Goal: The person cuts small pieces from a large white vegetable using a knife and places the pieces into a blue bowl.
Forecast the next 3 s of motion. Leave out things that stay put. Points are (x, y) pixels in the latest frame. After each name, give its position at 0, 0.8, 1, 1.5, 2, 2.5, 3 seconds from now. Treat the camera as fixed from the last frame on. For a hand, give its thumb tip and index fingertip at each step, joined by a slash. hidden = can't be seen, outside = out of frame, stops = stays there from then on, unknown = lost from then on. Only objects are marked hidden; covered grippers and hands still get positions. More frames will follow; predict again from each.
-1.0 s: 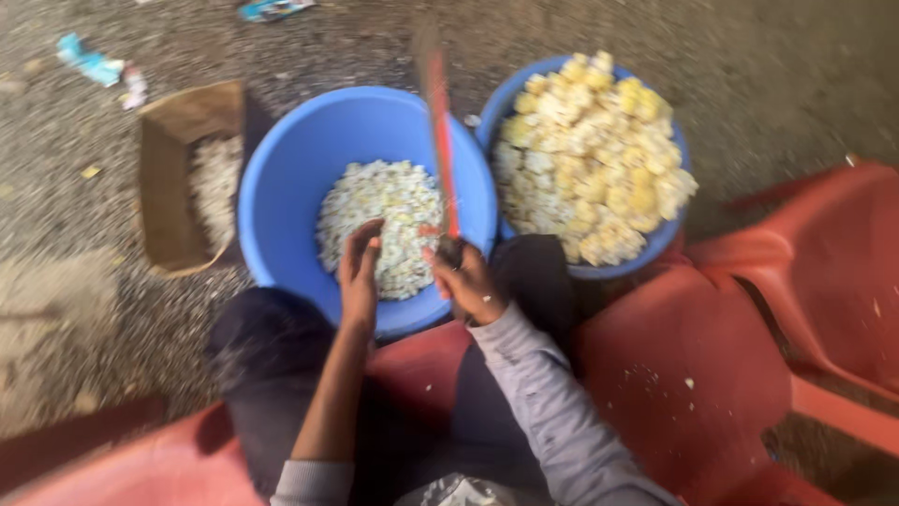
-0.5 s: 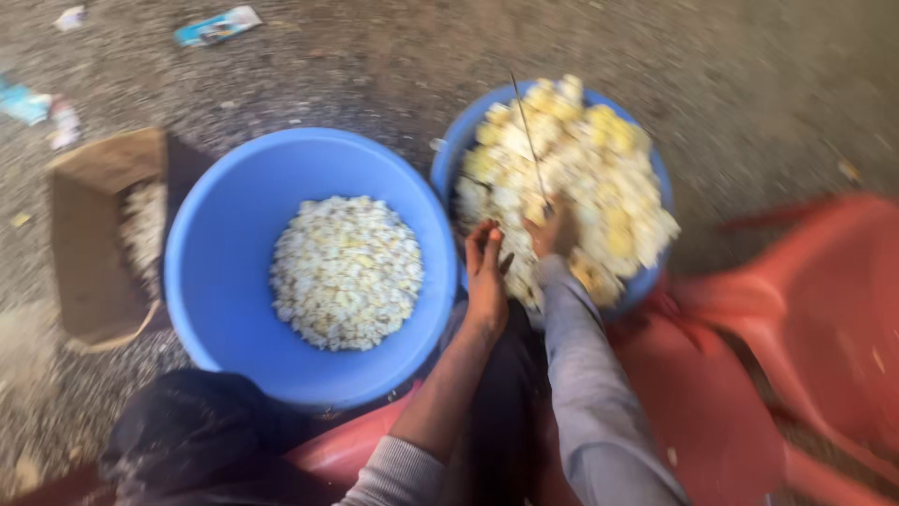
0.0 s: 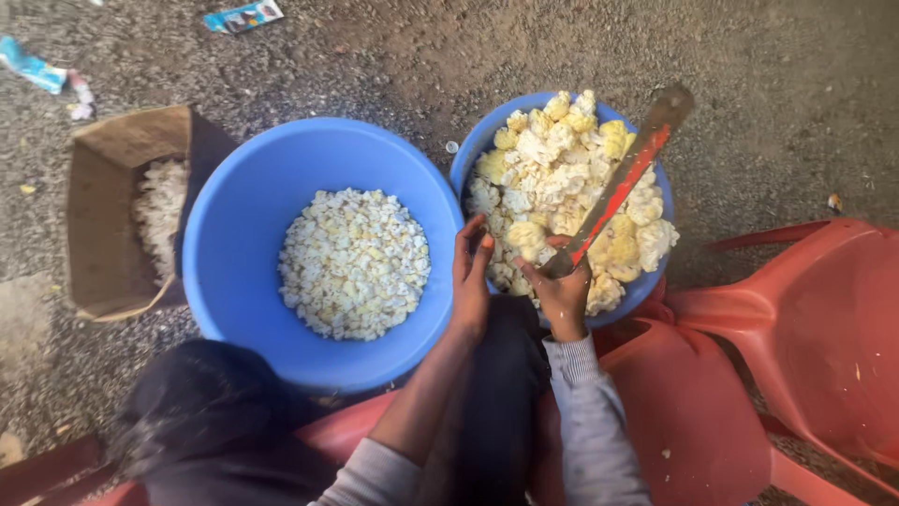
long knife with red blade: (620, 184) (183, 263) (124, 296) (294, 258) (308, 254) (280, 306) (359, 236)
cauliflower floret: (527, 239) (215, 369) (161, 407) (274, 362) (282, 309) (312, 333) (333, 318)
left hand: (487, 241)/(483, 220) (187, 372)/(202, 340) (84, 396)/(133, 353) (166, 361)/(149, 331) (250, 302)/(283, 291) (302, 313)/(312, 312) (330, 317)/(340, 299)
right hand: (521, 261)/(547, 244) (216, 410)/(229, 368) (179, 435)/(192, 390) (286, 382)/(299, 347) (346, 345)/(346, 338) (331, 374)/(344, 363) (343, 334)/(355, 311)

